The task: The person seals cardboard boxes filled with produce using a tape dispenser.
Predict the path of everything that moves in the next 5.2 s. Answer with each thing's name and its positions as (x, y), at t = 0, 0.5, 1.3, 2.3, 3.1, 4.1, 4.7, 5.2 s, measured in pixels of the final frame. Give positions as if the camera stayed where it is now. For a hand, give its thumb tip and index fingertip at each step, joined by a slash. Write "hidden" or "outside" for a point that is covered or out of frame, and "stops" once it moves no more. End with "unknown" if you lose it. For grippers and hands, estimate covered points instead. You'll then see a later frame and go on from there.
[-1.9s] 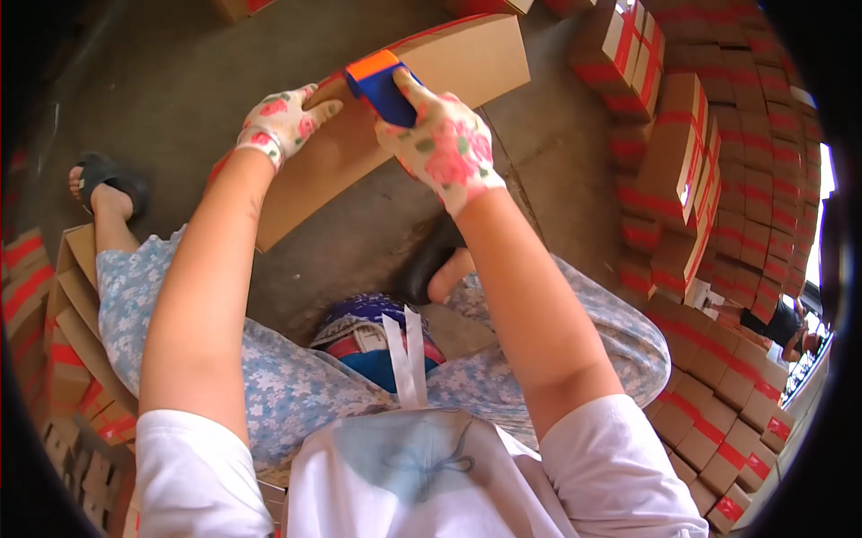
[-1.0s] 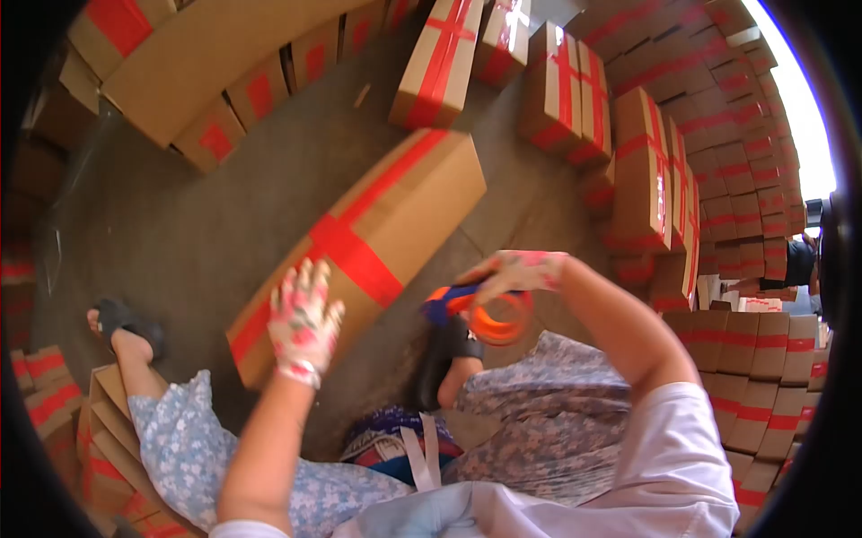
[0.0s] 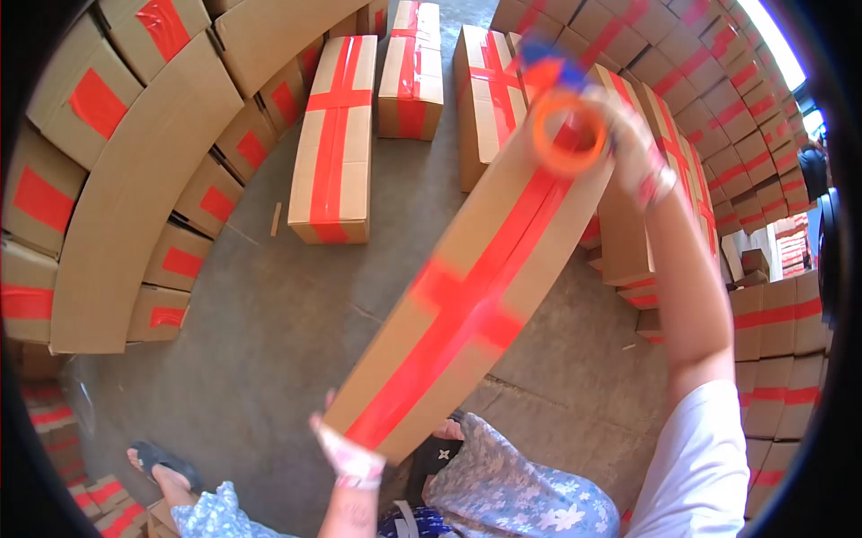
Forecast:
blue and orange tape dispenser: (560, 108) (452, 330) (458, 293) (458, 293) (458, 293) hidden (455, 313) (516, 283)
long cardboard box with red tape: (465, 296) (540, 154) stops
long cardboard box with red tape: (334, 134) (334, 134) (338, 123) (381, 110) (360, 145) stops
long cardboard box with red tape: (411, 70) (411, 70) (408, 61) (443, 91) (414, 162) stops
long cardboard box of netted produce: hidden hidden hidden hidden hidden (195, 510) (228, 439) (307, 409)
left hand: (312, 415)/(341, 386) (358, 208)/(325, 170) (368, 179)/(329, 145) (367, 92)/(344, 94) (382, 216)/(386, 188) (206, 509)/(202, 514) (254, 472)/(248, 470) (359, 444)/(355, 443)
right hand: (598, 103)/(575, 99) (473, 335)/(462, 298) (373, 79)/(419, 54) (415, 139)/(431, 120) (375, 234)/(357, 206) outside (484, 315)/(470, 281) (520, 303)/(514, 286)

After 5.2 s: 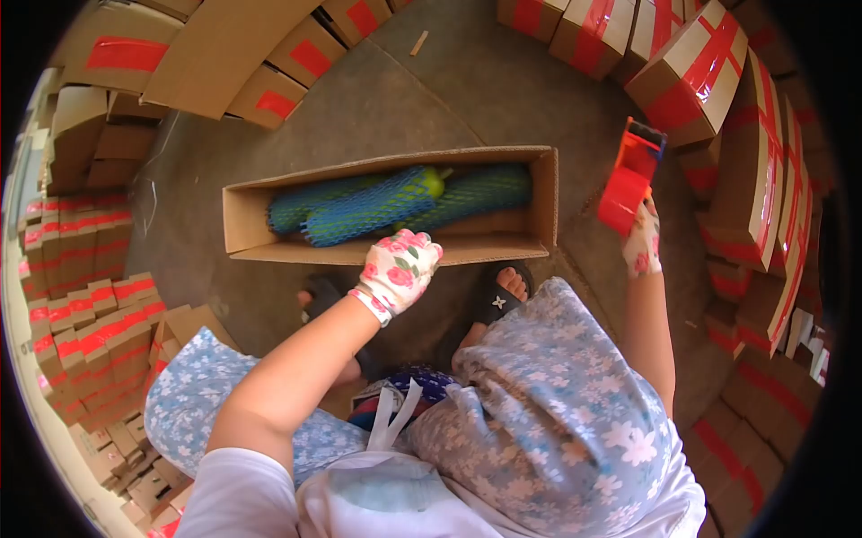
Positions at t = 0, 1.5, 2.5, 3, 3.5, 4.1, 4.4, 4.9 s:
blue and orange tape dispenser: (632, 175) (439, 227) (427, 196) (342, 212) (327, 213) (314, 210) (331, 212) (470, 224)
long cardboard box of netted produce: (391, 206) (403, 213) (392, 219) (341, 213) (364, 206) (401, 210) (395, 209) (403, 227)
left hand: (427, 262)/(424, 261) (341, 212)/(333, 185) (336, 211)/(328, 176) (300, 193)/(303, 185) (290, 196)/(292, 205) (304, 212)/(308, 210) (303, 176)/(291, 165) (417, 190)/(411, 155)
right hand: (630, 195)/(627, 180) (451, 239)/(451, 227) (433, 204)/(449, 177) (361, 233)/(352, 187) (354, 233)/(327, 184) (342, 229)/(311, 195) (365, 234)/(335, 197) (513, 257)/(476, 214)

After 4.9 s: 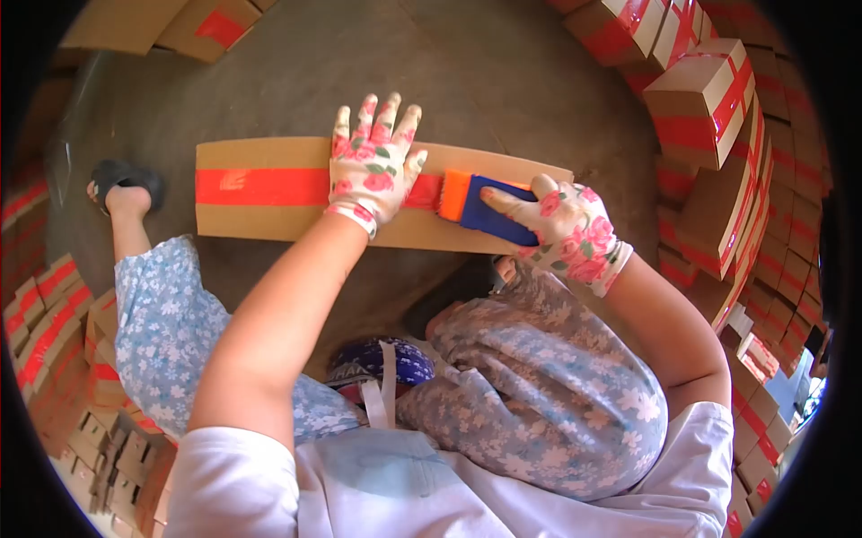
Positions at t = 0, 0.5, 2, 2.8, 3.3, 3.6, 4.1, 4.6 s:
blue and orange tape dispenser: (485, 206) (551, 232) (575, 169) (525, 349) (461, 361) (464, 337) (465, 341) (441, 286)
long cardboard box of netted produce: (384, 192) (374, 205) (392, 176) (423, 230) (430, 254) (406, 275) (406, 275) (400, 249)
left hand: (406, 149)/(404, 106) (452, 185)/(450, 134) (219, 200)/(211, 211) (405, 287)/(410, 238) (426, 297)/(444, 276) (429, 290)/(441, 317) (383, 189)/(364, 194) (348, 191)/(335, 175)
right hand: (525, 246)/(492, 195) (578, 260)/(558, 226) (575, 178)/(599, 156) (534, 394)/(584, 347) (478, 400)/(488, 364) (474, 366)/(481, 344) (465, 375)/(479, 342) (442, 324)/(456, 277)

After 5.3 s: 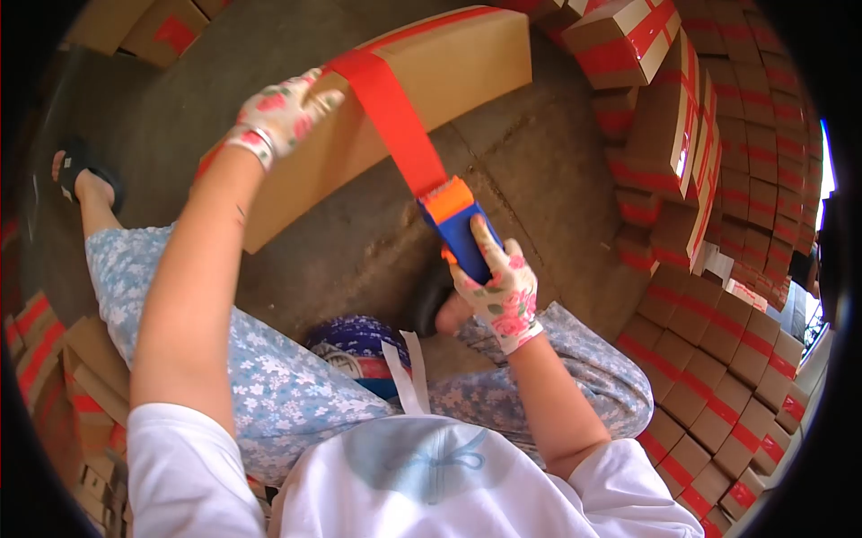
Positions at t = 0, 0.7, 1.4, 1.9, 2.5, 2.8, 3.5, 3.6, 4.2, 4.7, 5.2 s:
blue and orange tape dispenser: (461, 230) (479, 204) (527, 41) outside (600, 129) (590, 143) (294, 78) (280, 80) (256, 120) (264, 113) (179, 185)
long cardboard box of netted produce: (370, 124) (374, 104) (397, 148) (508, 11) outside stops
long cardboard box of netted produce: hidden hidden hidden hidden hidden (154, 385) (139, 279) (156, 244) (170, 194) (161, 198) (176, 184)
left hand: (340, 99)/(312, 73) (354, 138)/(352, 85) (218, 224)/(253, 208) (362, 64)/(409, 60) (409, 25)/outside (92, 322)/(71, 333) (174, 256)/(177, 256) (205, 241)/(206, 237) (150, 252)/(135, 236) (122, 265)/(117, 266) (149, 237)/(139, 245)
right hand: (458, 264)/(475, 212) (483, 202)/(472, 176) (543, 41)/(535, 31) outside (651, 147)/(597, 115) (639, 168)/(601, 119) (276, 76)/(318, 0) (288, 96)/outside (291, 137)/(252, 87) (292, 130)/(259, 79) (190, 195)/(172, 142)

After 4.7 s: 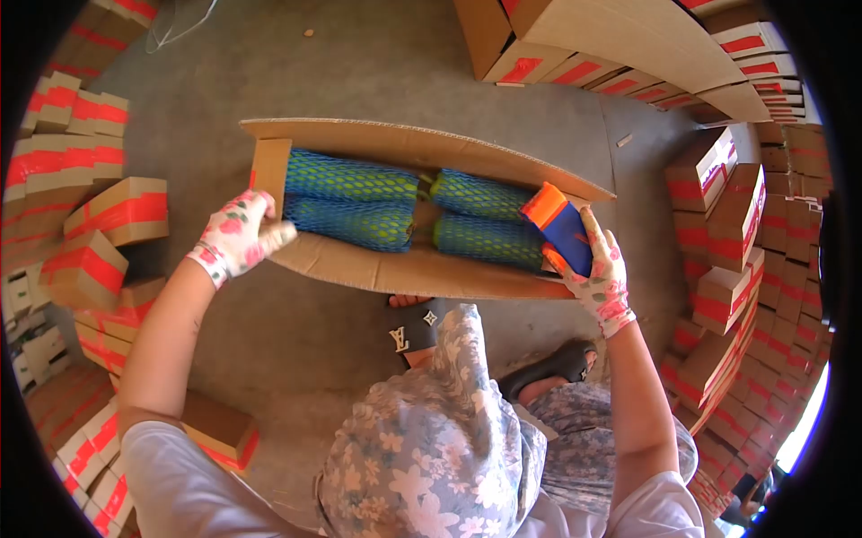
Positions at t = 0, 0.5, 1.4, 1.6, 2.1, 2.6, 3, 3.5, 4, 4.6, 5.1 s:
blue and orange tape dispenser: (560, 230) (524, 257) (543, 195) (481, 252) (473, 265) (493, 175) (438, 140) (371, 182) (375, 208) (309, 184) (303, 187)
long cardboard box of netted produce: (420, 210) (414, 196) (428, 200) (428, 198) (423, 210) (402, 208) (398, 197) (379, 196) (360, 191) (360, 191) (364, 185)
left hand: (279, 216)/(257, 204) (333, 215)/(298, 204) (428, 211)/(400, 212) (417, 201)/(399, 199) (382, 200)/(397, 157) (394, 268)/(405, 195) (411, 245)/(400, 165) (375, 242)/(358, 161) (312, 188)/(342, 192) (212, 157)/(209, 168) (276, 179)/(267, 188)
right hand: (568, 260)/(584, 209) (532, 278)/(557, 222) (559, 239)/(567, 176) (496, 268)/(494, 227) (487, 289)/(490, 237) (501, 181)/(511, 144) (455, 145)/(447, 114) (411, 214)/(384, 152) (407, 234)/(375, 194) (347, 221)/(306, 165) (338, 223)/(305, 169)

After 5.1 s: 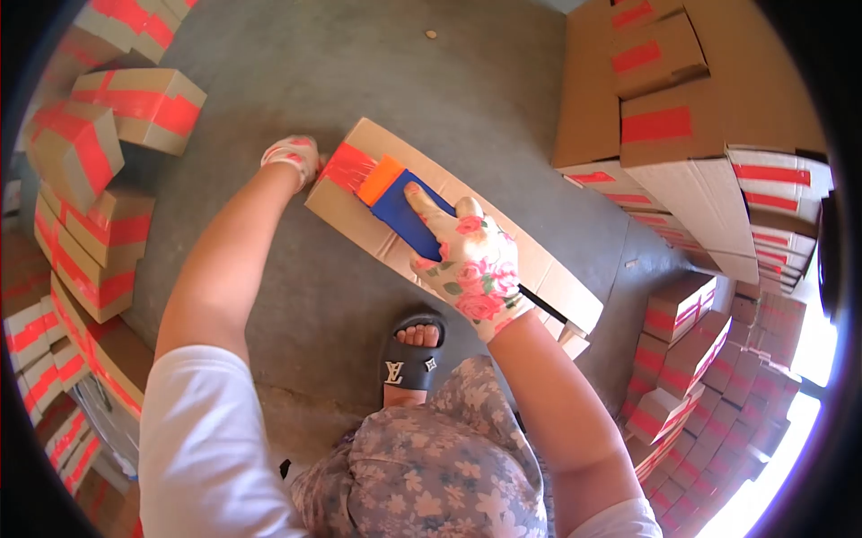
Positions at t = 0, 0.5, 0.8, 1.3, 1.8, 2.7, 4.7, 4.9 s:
blue and orange tape dispenser: (404, 206) (469, 271) (500, 280) (586, 345) (625, 350) (650, 358) (562, 434) (540, 444)
long cardboard box of netted produce: (455, 231) (523, 304) (575, 323) (594, 329) (583, 324) (585, 319) (537, 387) (537, 387)
left hand: (340, 163)/(320, 165) (392, 204)/(382, 197) (507, 207)/(503, 183) (550, 276)/(527, 268) (565, 291)/(565, 277) (600, 359)/(597, 352) (580, 383)/(575, 376) (531, 313)/(524, 310)
right hand: (424, 261)/(417, 191) (487, 309)/(474, 256) (515, 291)/(499, 278) (592, 367)/(589, 337) (634, 370)/(631, 349) (644, 377)/(656, 356) (540, 458)/(579, 441) (523, 464)/(556, 446)

